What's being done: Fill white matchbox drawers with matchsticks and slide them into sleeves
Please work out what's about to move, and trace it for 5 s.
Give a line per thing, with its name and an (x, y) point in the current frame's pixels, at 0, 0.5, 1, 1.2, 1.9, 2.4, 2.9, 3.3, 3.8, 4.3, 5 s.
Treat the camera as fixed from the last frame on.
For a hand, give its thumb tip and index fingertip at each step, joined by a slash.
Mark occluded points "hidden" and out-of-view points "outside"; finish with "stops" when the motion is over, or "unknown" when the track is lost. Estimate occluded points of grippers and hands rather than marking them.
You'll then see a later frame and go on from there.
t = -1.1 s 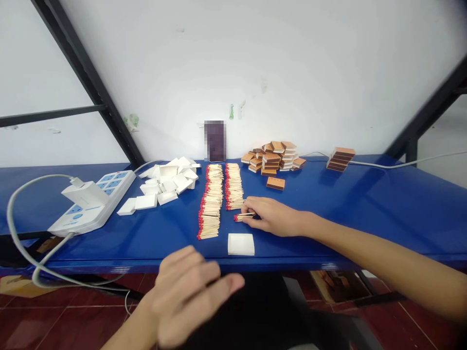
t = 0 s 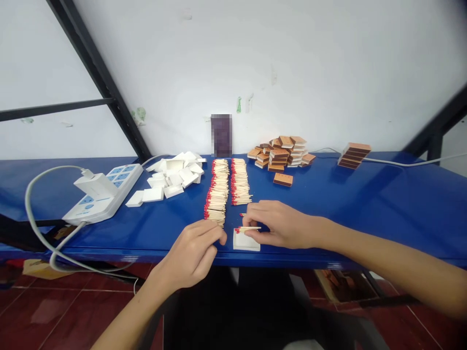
white matchbox drawer: (247, 240) (247, 240) (245, 240) (245, 239) (241, 239) (245, 239) (244, 236) (245, 238) (238, 234) (243, 239) (247, 244)
small bunch of red-tipped matchsticks: (247, 229) (247, 238) (247, 240) (248, 238) (243, 246) (245, 246) (245, 242) (245, 244) (240, 241) (244, 245) (247, 250)
single red-tipped matchstick: (244, 215) (244, 215) (244, 215) (244, 215) (244, 215) (245, 215) (247, 218) (252, 221) (241, 237) hidden hidden
left hand: (213, 242)/(223, 251) (213, 245)/(223, 250) (235, 250)/(238, 227) (236, 251)/(238, 233) (235, 250)/(236, 231) (235, 249)/(235, 231) (234, 248)/(236, 230) (234, 248)/(236, 229) (233, 244)/(231, 230) (234, 249)/(235, 232) (236, 251)/(239, 233)
right hand: (247, 233)/(251, 233) (248, 244)/(249, 242) (245, 246)/(248, 244) (245, 245)/(247, 244) (244, 245)/(244, 248) (248, 216)/(244, 218) (249, 219)/(249, 221) (255, 220)/(255, 224) (245, 233)/(245, 235) (248, 207)/(249, 210) (242, 205)/(239, 202)

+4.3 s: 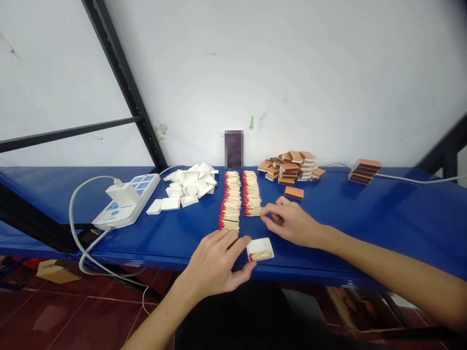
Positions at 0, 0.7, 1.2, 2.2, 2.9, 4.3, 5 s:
small bunch of red-tipped matchsticks: hidden (254, 213) (254, 215) (256, 222) stops
right hand: (263, 219)/(264, 222) (257, 216)/(252, 213) (258, 218)/(253, 216) (260, 216)/(258, 220) (264, 224)/(256, 225) (259, 224)/(258, 227) (260, 227)/(263, 228)

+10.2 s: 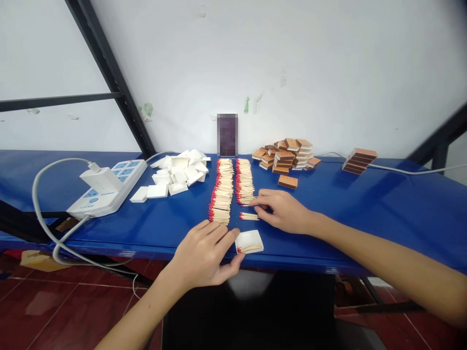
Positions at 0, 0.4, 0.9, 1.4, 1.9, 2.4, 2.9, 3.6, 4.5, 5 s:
right hand: (257, 208)/(248, 209) (258, 207)/(250, 208) (258, 208)/(249, 210) (256, 211)/(251, 215) (256, 207)/(248, 206) (254, 207)/(246, 205) (254, 210)/(251, 214) (257, 221)/(244, 221) stops

